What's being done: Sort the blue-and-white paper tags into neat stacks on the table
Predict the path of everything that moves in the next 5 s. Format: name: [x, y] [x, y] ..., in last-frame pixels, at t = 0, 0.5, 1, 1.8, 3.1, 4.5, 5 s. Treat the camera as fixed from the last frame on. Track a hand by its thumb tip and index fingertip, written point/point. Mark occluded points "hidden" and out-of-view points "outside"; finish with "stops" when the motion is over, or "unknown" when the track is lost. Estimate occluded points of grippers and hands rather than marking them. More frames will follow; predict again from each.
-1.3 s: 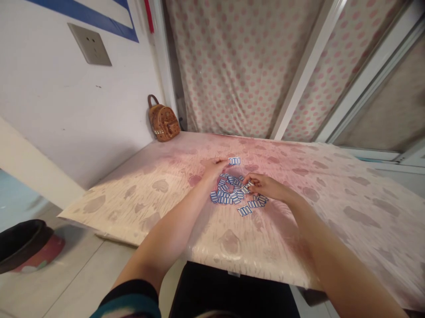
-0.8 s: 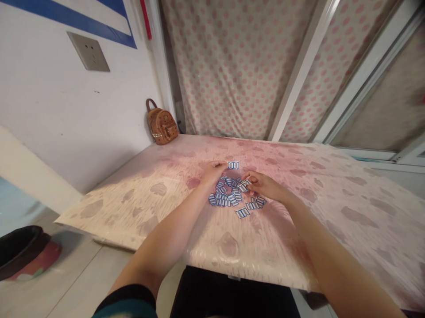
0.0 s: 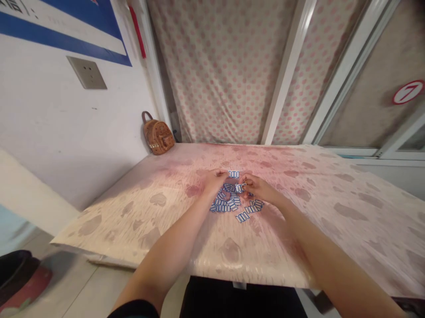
small stack of blue-and-white paper tags: [234, 174] [235, 173] [239, 175] stops
blue-and-white paper tag: [239, 188] [242, 178] [241, 177] hidden hidden hidden hidden
left hand: [228, 174]/[230, 174] [230, 173]/[232, 174] [237, 174]/[238, 175] [237, 174]/[237, 175] [237, 173]/[236, 174] stops
right hand: [241, 187]/[241, 185] [245, 178]/[246, 176] [245, 176]/[246, 176] [244, 177]/[246, 176] [247, 171]/[248, 179] [242, 178]/[238, 171] [243, 178]/[241, 167]

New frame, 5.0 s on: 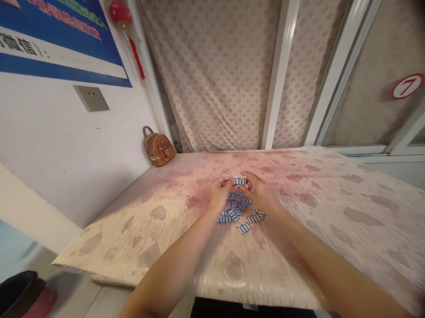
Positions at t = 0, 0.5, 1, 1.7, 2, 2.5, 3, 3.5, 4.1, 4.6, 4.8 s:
small stack of blue-and-white paper tags: [240, 181] [239, 181] [240, 182] [232, 176] [224, 173] [226, 173] [228, 175] [233, 180] [230, 181] [238, 183] [239, 183]
blue-and-white paper tag: hidden hidden hidden hidden hidden hidden hidden [229, 198] [234, 194] [239, 185] [240, 184]
left hand: [235, 179]/[236, 180] [234, 179]/[236, 180] [237, 180]/[239, 182] [227, 176]/[228, 178] [219, 172]/[221, 174] [220, 173]/[221, 175] [222, 175]/[223, 177] [226, 180]/[228, 181] [225, 181]/[227, 182] [233, 183]/[234, 185] [235, 182]/[236, 184]
right hand: [242, 186]/[240, 175] [243, 183]/[243, 184] [245, 182]/[247, 187] [240, 190]/[240, 192] [231, 218]/[226, 212] [231, 209]/[231, 207] [227, 215]/[229, 212] [231, 199]/[234, 203] [238, 193]/[240, 196] [247, 185]/[248, 189] [247, 184]/[250, 189]

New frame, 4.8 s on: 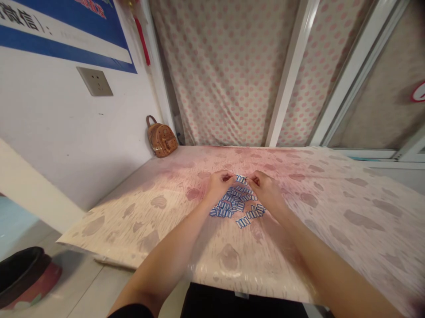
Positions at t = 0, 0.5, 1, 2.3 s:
right hand: [249, 180]/[251, 185] [249, 179]/[250, 183] [244, 182]/[244, 167] [247, 177]/[246, 185]

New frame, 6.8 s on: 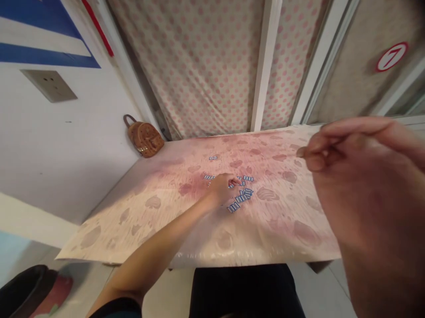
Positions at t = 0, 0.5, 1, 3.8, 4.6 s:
blue-and-white paper tag: hidden [242, 184] [237, 179] [213, 157] hidden
left hand: [241, 188]/[242, 186] [244, 195]/[241, 193] [234, 180]/[233, 181] [214, 161]/[206, 159] [216, 160]/[211, 154]

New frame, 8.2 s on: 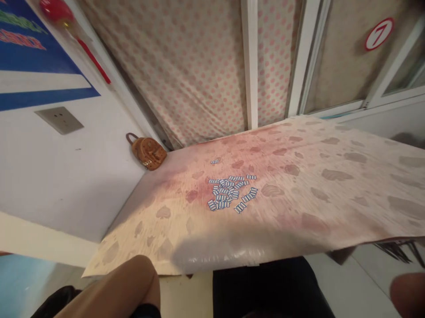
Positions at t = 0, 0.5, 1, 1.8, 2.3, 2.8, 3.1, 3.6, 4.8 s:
blue-and-white paper tag: [240, 208] [240, 208] [240, 207] [218, 169] [215, 160] stops

